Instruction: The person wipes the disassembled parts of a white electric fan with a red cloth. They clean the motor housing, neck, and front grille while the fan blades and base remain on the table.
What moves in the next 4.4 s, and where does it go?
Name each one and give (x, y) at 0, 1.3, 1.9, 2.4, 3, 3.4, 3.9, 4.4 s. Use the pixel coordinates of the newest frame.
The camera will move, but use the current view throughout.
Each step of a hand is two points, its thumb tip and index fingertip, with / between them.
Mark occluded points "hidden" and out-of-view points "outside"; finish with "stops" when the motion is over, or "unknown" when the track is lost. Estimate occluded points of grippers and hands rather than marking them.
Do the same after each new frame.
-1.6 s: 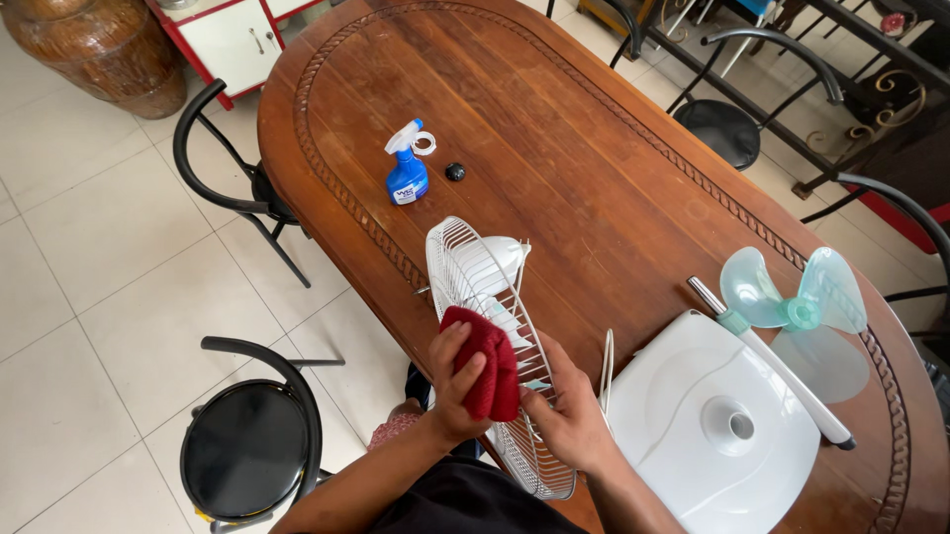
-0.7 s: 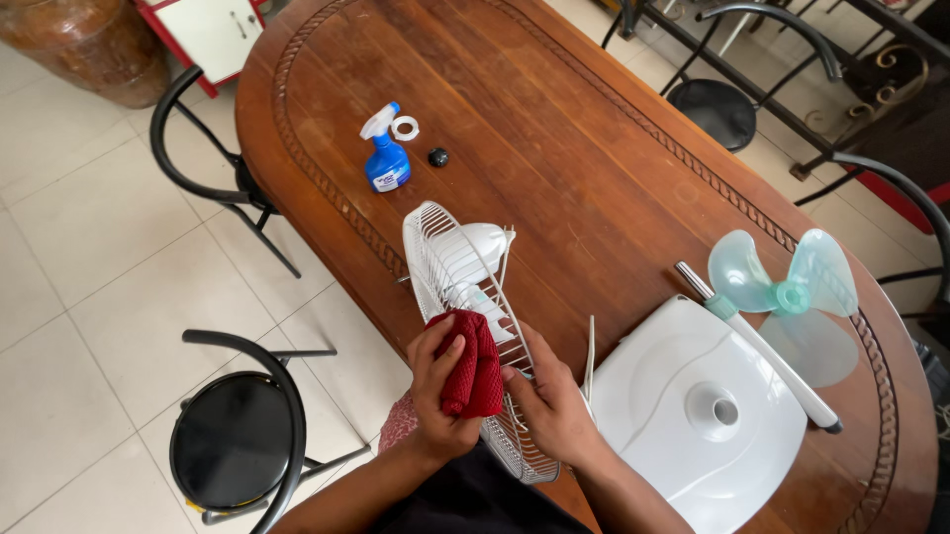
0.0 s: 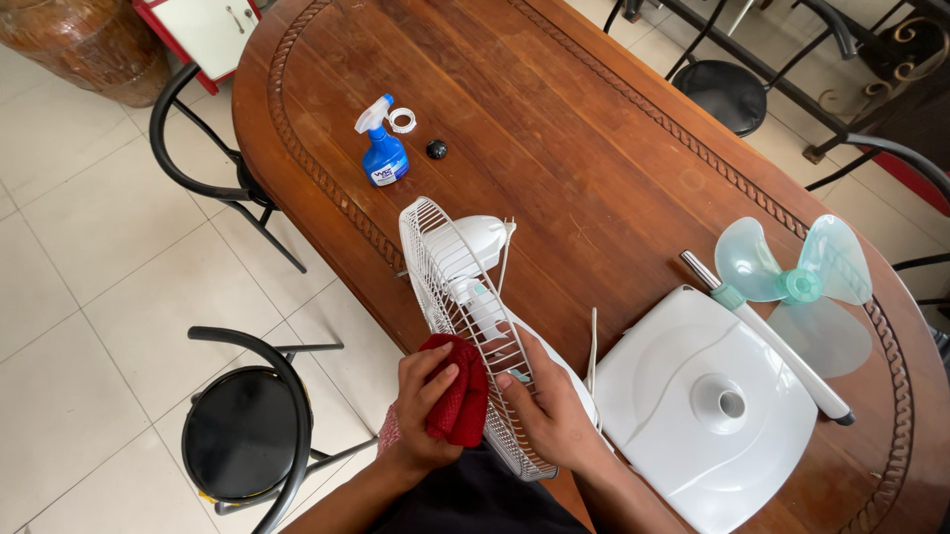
red cloth: (457, 390) (499, 405) (481, 395) (472, 391) (472, 394) (469, 397) (467, 388) (491, 397)
left hand: (481, 402)/(457, 366) (518, 427)/(495, 383) (502, 417)/(468, 369) (500, 401)/(457, 367) (496, 411)/(456, 363) (497, 406)/(456, 374) (492, 398)/(455, 357) (520, 410)/(480, 377)
right hand: (504, 376)/(504, 325) (543, 401)/(513, 334) (532, 395)/(516, 325) (544, 389)/(517, 322) (533, 395)/(512, 331) (531, 394)/(515, 332) (529, 385)/(516, 324) (539, 375)/(507, 316)

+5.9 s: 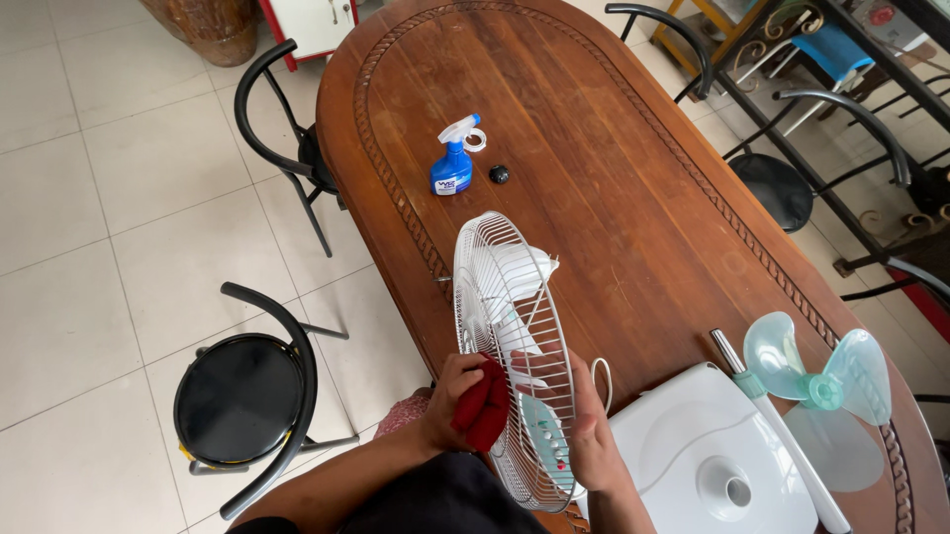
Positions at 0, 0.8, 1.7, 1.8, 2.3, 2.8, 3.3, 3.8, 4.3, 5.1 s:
red cloth: (482, 405) (559, 401) (500, 379) (487, 378) (494, 326) (458, 295) (473, 340) (454, 271) (465, 307) (459, 327)
white wire fan grille: (515, 359) (520, 347) (526, 352) (526, 357) (477, 341) (496, 336) (506, 332) stops
left hand: (503, 410)/(484, 372) (555, 422)/(567, 370) (514, 401)/(508, 347) (495, 395)/(496, 346) (480, 375)/(499, 284) (453, 337)/(462, 268) (467, 369)/(470, 342) (454, 275)/(464, 244) (470, 307)/(481, 283) (462, 336)/(473, 311)
right hand: (591, 419)/(551, 345) (614, 438)/(577, 347) (549, 412)/(574, 347) (547, 412)/(576, 350) (493, 417)/(529, 350) (497, 396)/(548, 331) (513, 375)/(574, 324) (513, 370)/(569, 332) (524, 369)/(578, 333) (525, 370)/(570, 333)

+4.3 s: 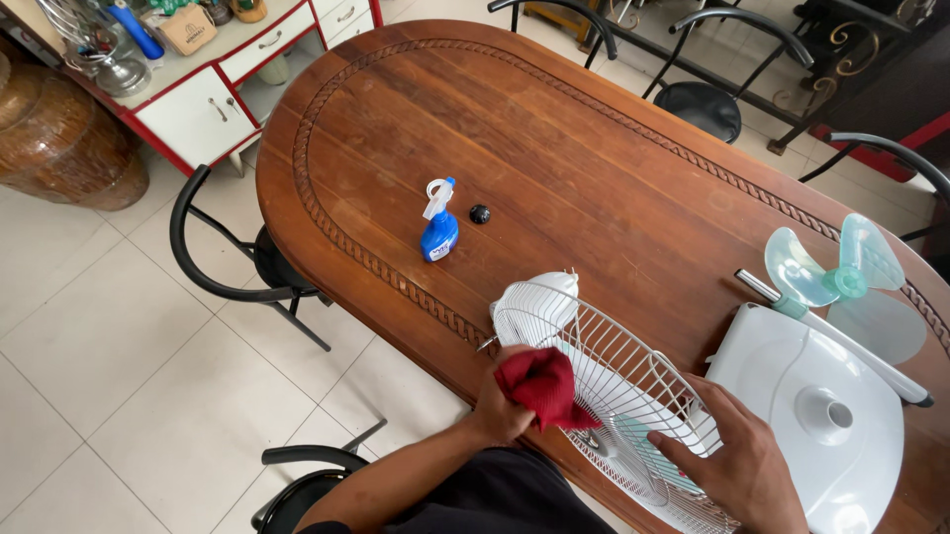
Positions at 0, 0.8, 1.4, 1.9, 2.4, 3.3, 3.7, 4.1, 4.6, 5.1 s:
red cloth: (540, 386) (538, 403) (504, 348) (520, 372) (535, 322) (548, 397) (524, 340) (536, 350) (531, 375) (588, 387)
left hand: (547, 385)/(541, 352) (546, 413)/(543, 380) (510, 348)/(511, 322) (533, 380)/(520, 341) (545, 336)/(523, 294) (558, 405)/(546, 365) (538, 348)/(510, 309) (540, 360)/(531, 332) (533, 378)/(519, 360) (595, 401)/(579, 376)
right hand: (647, 435)/(678, 372) (652, 439)/(675, 380) (650, 447)/(670, 388) (648, 446)/(669, 391) (645, 440)/(669, 385) (650, 439)/(676, 382) (642, 453)/(663, 391) (637, 460)/(656, 398) (641, 454)/(668, 387) (631, 455)/(651, 379)

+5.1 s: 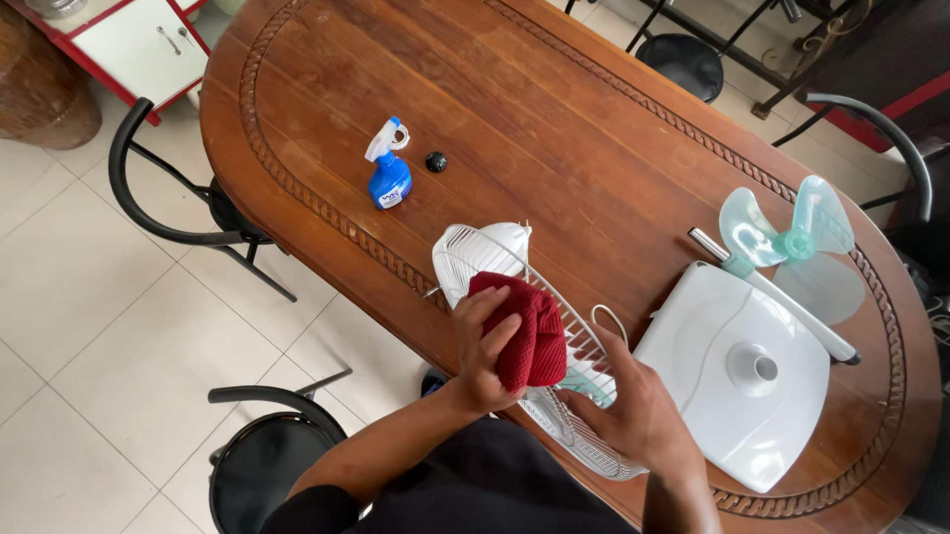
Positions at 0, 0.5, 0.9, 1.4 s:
red cloth: (522, 329) (507, 367) (521, 376) (502, 385)
white wire fan grille: (549, 360) (555, 365) (560, 379) (550, 374)
left hand: (532, 345)/(510, 317) (520, 376)/(492, 359) (537, 381)/(505, 357) (512, 388)/(483, 363)
right hand: (563, 398)/(589, 326) (569, 410)/(596, 319) (566, 437)/(581, 334) (565, 425)/(586, 329)

